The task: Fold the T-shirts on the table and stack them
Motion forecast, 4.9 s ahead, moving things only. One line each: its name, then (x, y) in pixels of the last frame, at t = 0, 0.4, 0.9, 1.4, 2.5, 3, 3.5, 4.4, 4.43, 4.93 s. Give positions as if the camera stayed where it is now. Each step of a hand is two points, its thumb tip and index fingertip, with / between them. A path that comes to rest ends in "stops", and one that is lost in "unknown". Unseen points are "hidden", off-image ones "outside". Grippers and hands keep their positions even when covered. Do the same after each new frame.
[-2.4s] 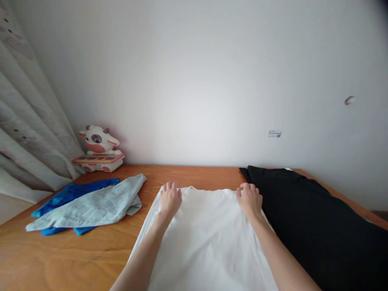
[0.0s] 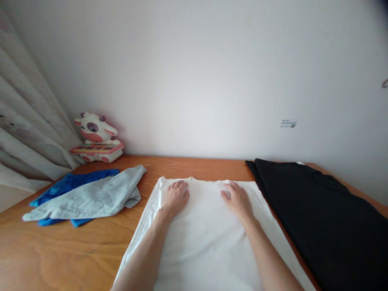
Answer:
white T-shirt: (205, 234) (207, 234) (204, 235) (203, 234) (206, 231) (206, 231) (207, 229) (204, 224) (206, 225) (214, 234)
left hand: (185, 190)/(186, 183) (190, 191)/(191, 187) (168, 185)/(165, 185) (167, 180)/(168, 182) (180, 185)/(175, 176) (171, 181)/(173, 176) (172, 183)/(174, 182) (177, 183)/(175, 186) (178, 183)/(175, 187) (173, 192)/(173, 192)
right hand: (224, 191)/(225, 185) (224, 191)/(222, 187) (224, 190)/(222, 188) (224, 190)/(222, 189) (228, 189)/(233, 183) (244, 185)/(241, 182) (247, 188)/(243, 187) (237, 191)/(240, 194) (237, 191)/(240, 194) (242, 210)/(247, 212)

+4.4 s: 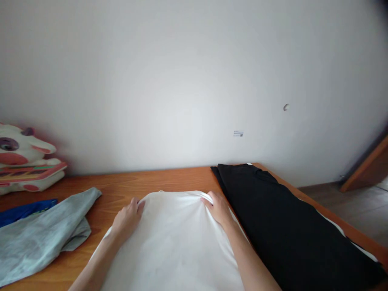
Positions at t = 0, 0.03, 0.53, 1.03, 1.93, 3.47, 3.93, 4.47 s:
white T-shirt: (173, 242) (175, 243) (182, 251) (188, 253) (290, 217) (260, 205) stops
left hand: (142, 202)/(140, 207) (143, 203)/(140, 208) (136, 216)/(137, 215) (142, 215)/(146, 219) (272, 233)/(274, 222) (172, 244)/(177, 238) (139, 238)/(142, 221) (140, 238)/(142, 224)
right hand: (203, 198)/(206, 201) (204, 199)/(207, 201) (208, 216)/(212, 217) (222, 228)/(221, 227) (323, 228)/(329, 222) unknown

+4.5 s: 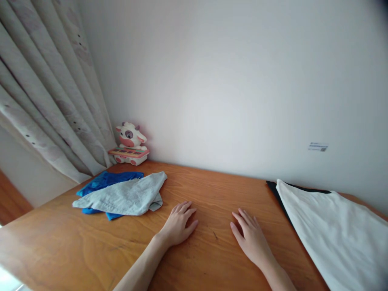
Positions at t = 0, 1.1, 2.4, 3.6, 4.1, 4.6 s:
grey T-shirt: (126, 196) (144, 216) (244, 235) (211, 240) (204, 234) (213, 237)
left hand: (197, 223)/(198, 212) (194, 217)/(186, 236) (161, 200)/(156, 199) (196, 221)/(198, 216) unknown
right hand: (233, 224)/(232, 215) (231, 229)/(232, 210) (258, 224)/(255, 212) (237, 221)/(236, 210) (225, 229)/(228, 220) (261, 209)/(245, 207)

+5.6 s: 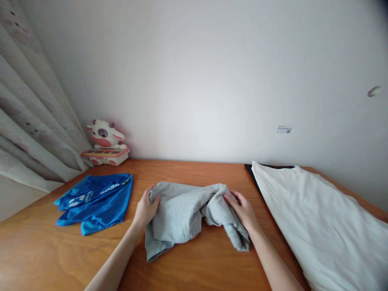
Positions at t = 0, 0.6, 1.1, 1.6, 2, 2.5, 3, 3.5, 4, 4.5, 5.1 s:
grey T-shirt: (191, 212) (193, 209) (198, 206) (202, 204) (197, 208) (188, 212) (186, 215) (191, 217) (190, 220) (195, 218) (193, 203)
left hand: (163, 193)/(158, 185) (182, 242)/(191, 214) unknown
right hand: (226, 195)/(227, 193) (210, 216)/(205, 206) unknown

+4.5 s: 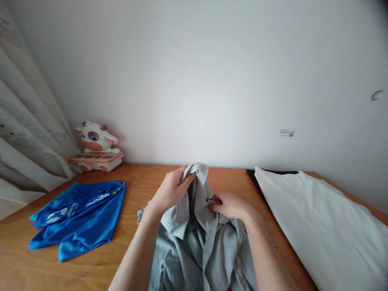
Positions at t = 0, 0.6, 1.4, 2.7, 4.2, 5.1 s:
grey T-shirt: (197, 238) (196, 224) (196, 243) (198, 228) (190, 235) (186, 231)
left hand: (194, 173)/(193, 180) (168, 163)/(168, 158) (160, 225)/(163, 232) (161, 176)/(162, 175) outside (216, 215)/(214, 210)
right hand: (213, 207)/(214, 209) (243, 165)/(246, 166) (239, 230)/(237, 225) (231, 200)/(235, 207) (229, 198)/(231, 204) unknown

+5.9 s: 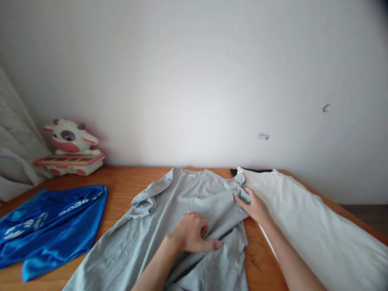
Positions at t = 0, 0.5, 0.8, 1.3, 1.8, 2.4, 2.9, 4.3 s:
grey T-shirt: (179, 230) (182, 233) (183, 233) (178, 236) (182, 240) (186, 235) (185, 231) (187, 231)
left hand: (216, 238)/(203, 237) (218, 221)/(215, 231) (227, 223)/(222, 231) (211, 198)/(212, 216) (207, 202)/(203, 213) (168, 191)/(173, 193) (131, 188)/(135, 185) (165, 203)/(160, 194)
right hand: (237, 196)/(242, 188) (240, 194)/(240, 188) (237, 202)/(239, 192) (229, 269)/(230, 271) (240, 274)/(254, 286) (196, 202)/(196, 195) (198, 196)/(197, 195) (214, 197)/(219, 189)

